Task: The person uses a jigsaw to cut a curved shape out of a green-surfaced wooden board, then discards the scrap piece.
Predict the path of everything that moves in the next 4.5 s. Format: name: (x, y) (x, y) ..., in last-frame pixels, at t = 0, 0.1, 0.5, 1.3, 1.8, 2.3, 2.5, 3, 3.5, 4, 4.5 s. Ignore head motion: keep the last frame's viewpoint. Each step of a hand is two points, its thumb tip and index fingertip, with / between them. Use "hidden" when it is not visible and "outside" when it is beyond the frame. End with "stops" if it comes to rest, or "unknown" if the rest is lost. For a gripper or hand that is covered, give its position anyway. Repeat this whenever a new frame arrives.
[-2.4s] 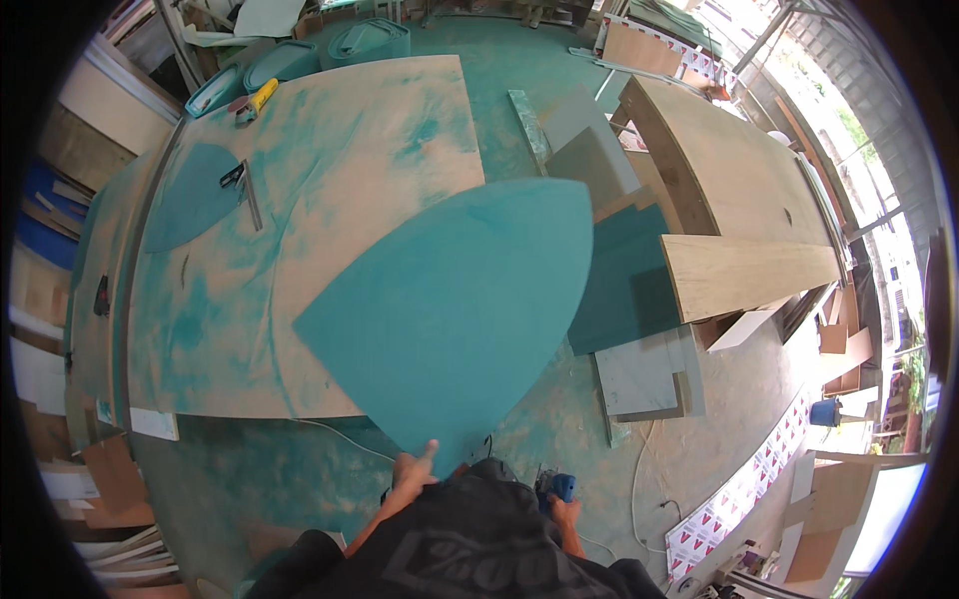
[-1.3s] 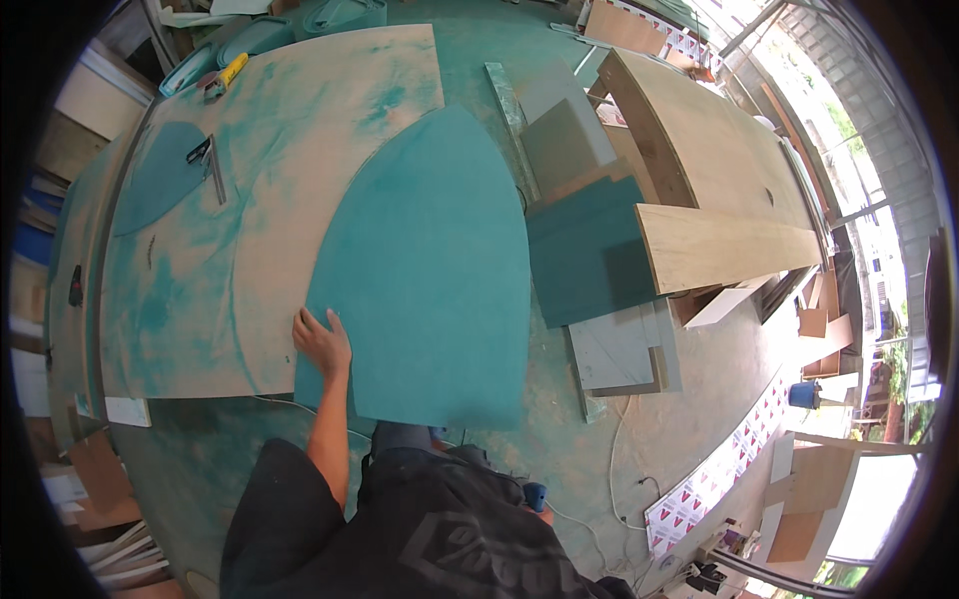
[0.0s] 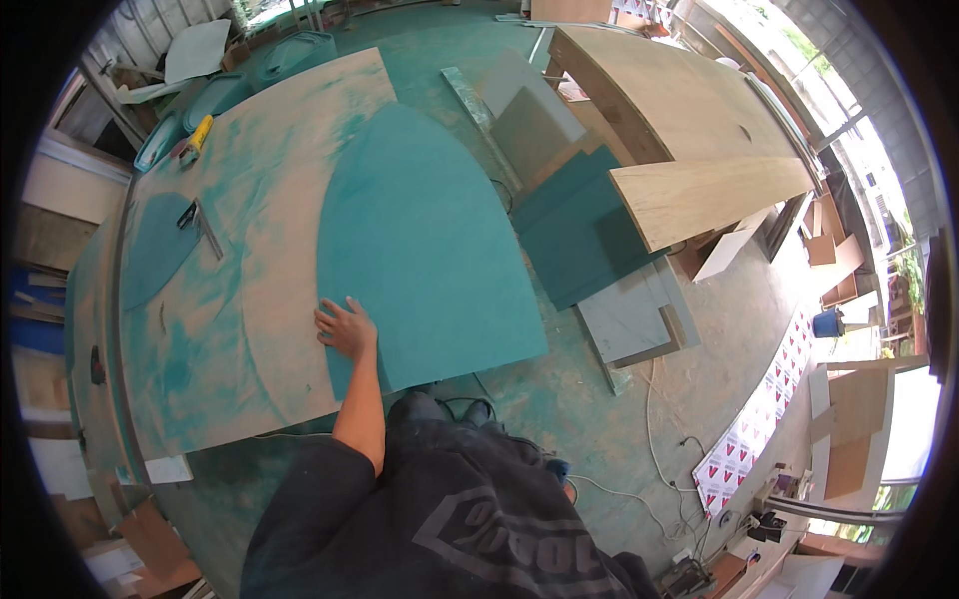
curved green wooden board: (420, 255) (420, 255) (422, 259) (423, 259) (421, 248) (399, 251) (387, 250) (403, 253) (410, 273) (407, 305) (405, 312)
blue and grey jigsaw: (556, 469) (550, 473) (544, 475) (552, 485) (571, 428) (553, 398) (543, 413) (538, 406) (524, 396) stops
left hand: (347, 301)/(322, 302) (346, 295)/(320, 295) (491, 382)/(488, 343) (440, 335)/(434, 313) (522, 279)/(520, 264) (509, 272)/(493, 275) (499, 290)/(483, 293) (502, 276)/(484, 282) (507, 277)/(489, 282) (509, 279)/(493, 282) (508, 276)/(497, 279)
right hand: (545, 479)/(553, 480) (540, 482)/(549, 482) (533, 487)/(543, 485) (541, 493)/(547, 496) (569, 439)/(576, 442) (548, 419)/(559, 418) (539, 431)/(550, 429) (533, 428)/(544, 429) (515, 419)/(525, 420) (524, 410)/(528, 411) (524, 410)/(532, 412)

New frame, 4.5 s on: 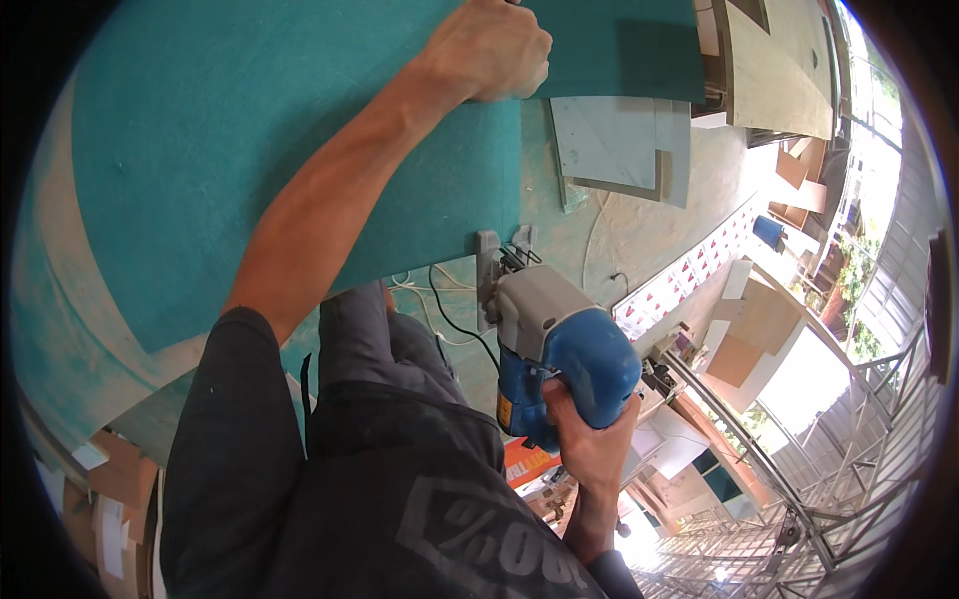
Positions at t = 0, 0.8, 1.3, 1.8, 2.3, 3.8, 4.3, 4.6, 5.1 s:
curved green wooden board: (292, 120) (298, 119) (296, 123) (291, 121) (287, 127) (280, 107) (296, 95) (290, 115) (285, 121)
left hand: (535, 67)/(503, 62) (533, 69)/(505, 67) (532, 69)/(505, 71) (528, 78)/(503, 78) (530, 80)/(503, 81) (546, 112)/(512, 119) (555, 10)/(527, 14) (545, 12)/(522, 18) (538, 4)/(522, 14)
right hand: (549, 384)/(558, 383) (553, 386)/(554, 384) (556, 383)/(555, 379) (556, 384)/(555, 381) (559, 386)/(560, 382) (556, 388)/(557, 390) (558, 392)/(561, 390) (555, 404)/(567, 381) (561, 395)/(570, 385)

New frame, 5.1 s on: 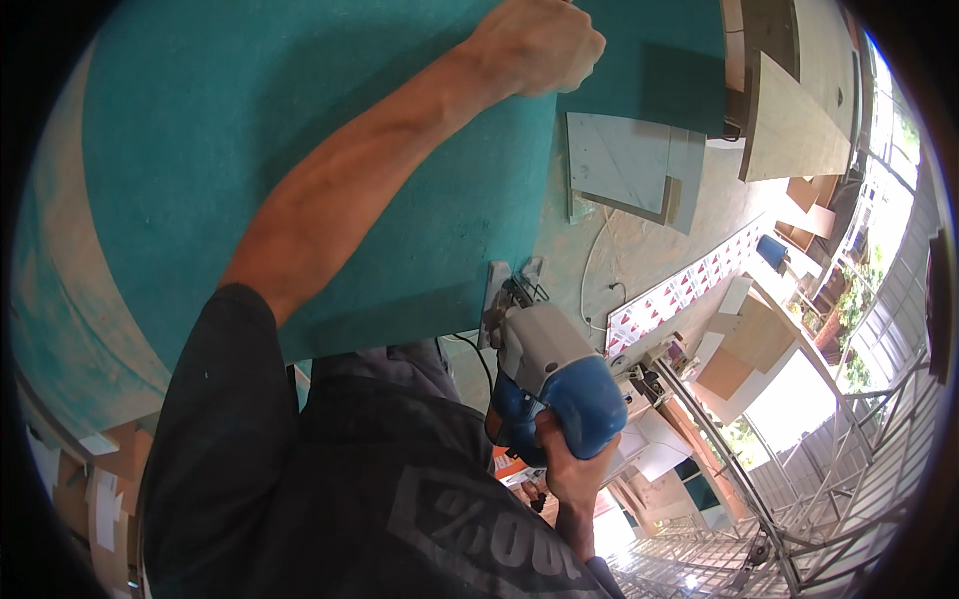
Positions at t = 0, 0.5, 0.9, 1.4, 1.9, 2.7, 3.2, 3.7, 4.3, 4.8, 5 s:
curved green wooden board: (315, 150) (308, 141) (303, 130) (294, 125) (296, 119) (321, 106) (317, 100) (314, 99) (310, 87) (306, 78) (306, 75)
blue and grey jigsaw: (551, 368) (556, 360) (559, 353) (569, 341) (581, 323) (559, 349) (562, 350) (567, 338) (578, 315) (587, 293) (590, 286)
left hand: (566, 54)/(549, 60) (562, 58)/(544, 62) (544, 54)/(532, 73) (553, 56)/(535, 68) (554, 60)/(539, 71) (602, 113)/(561, 108) outside outside outside/(543, 2) stops
right hand: (544, 417)/(552, 408) (549, 412)/(560, 401) (553, 405)/(565, 392) (565, 395)/(565, 392) (577, 377)/(578, 374) (552, 395)/(554, 394) (559, 395)/(563, 390) (565, 389)/(565, 388) (576, 372)/(575, 369) (590, 353)/(586, 349) (593, 350)/(590, 344)

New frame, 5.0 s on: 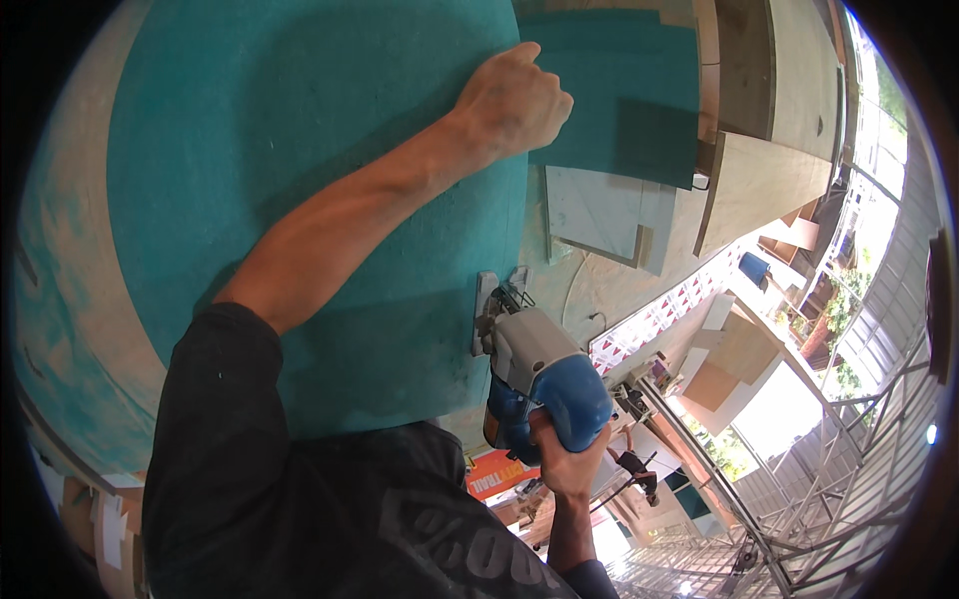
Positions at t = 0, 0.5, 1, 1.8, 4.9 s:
curved green wooden board: (319, 198) (317, 198) (316, 199) (349, 188) (340, 173)
blue and grey jigsaw: (539, 370) (543, 360) (545, 352) (530, 380) (556, 341)
left hand: (527, 107)/(512, 126) (529, 111)/(514, 130) (528, 119)/(508, 137) (579, 165)/(548, 156) outside
right hand: (540, 415)/(538, 409) (544, 405)/(543, 400) (543, 394)/(550, 391) (522, 414)/(524, 414) (552, 386)/(558, 381)

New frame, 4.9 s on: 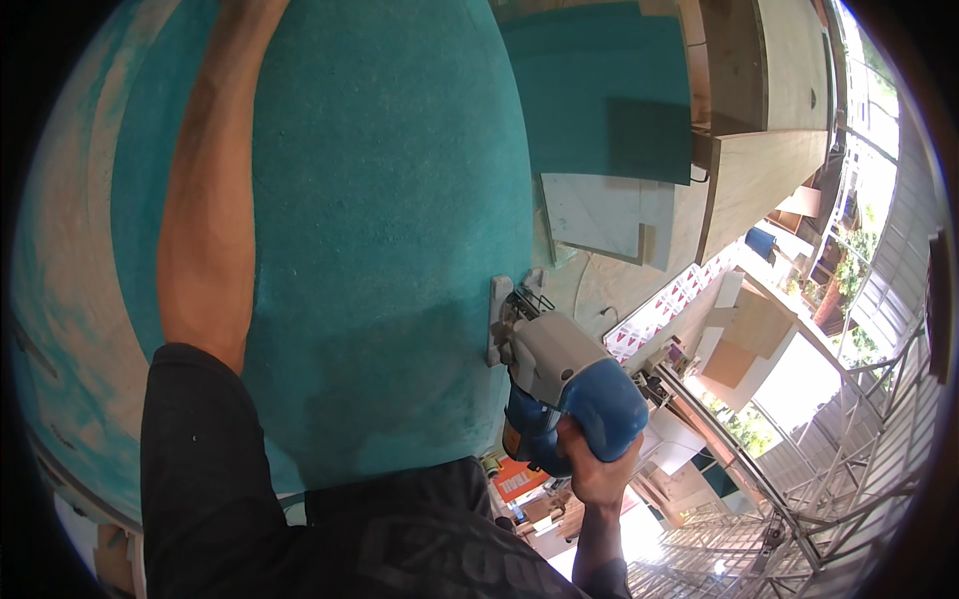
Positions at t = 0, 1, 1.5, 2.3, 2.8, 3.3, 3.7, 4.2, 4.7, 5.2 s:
curved green wooden board: (333, 232) (325, 231) (325, 226) (319, 223) (328, 232) (392, 295) (393, 307) stops
blue and grey jigsaw: (566, 379) (576, 358) (579, 346) (585, 327) (584, 311) (582, 389) (584, 396) stops
right hand: (566, 423)/(571, 416) (577, 401)/(578, 395) (580, 392)/(588, 381) (585, 370)/(596, 363) (586, 347)/(588, 350) (578, 419)/(585, 416) (582, 426)/(588, 418) (583, 427)/(591, 418) (580, 438)/(591, 422) (584, 435)/(595, 414)

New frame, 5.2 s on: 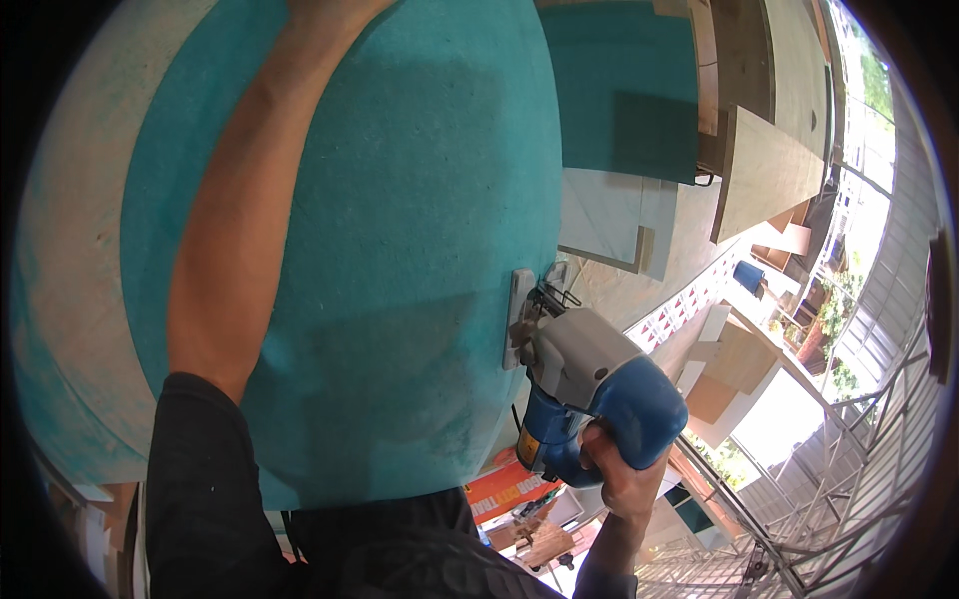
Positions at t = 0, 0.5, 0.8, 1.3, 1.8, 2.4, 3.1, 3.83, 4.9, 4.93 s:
curved green wooden board: (347, 240) (342, 237) (340, 232) (337, 231) (335, 216) (328, 204) (314, 200) (312, 192) hidden hidden
blue and grey jigsaw: (592, 385) (596, 374) (598, 368) (607, 349) (610, 332) (612, 320) (618, 296) (625, 268) (626, 231) (627, 229)
right hand: (588, 434)/(602, 407) (595, 422)/(603, 405) (598, 415)/(606, 399) (607, 398)/(619, 378) (614, 385)/(626, 363) (617, 366)/(619, 369) (624, 349)/(629, 349) (640, 322)/(642, 315) (644, 280)/(651, 281) (644, 278)/(651, 280)

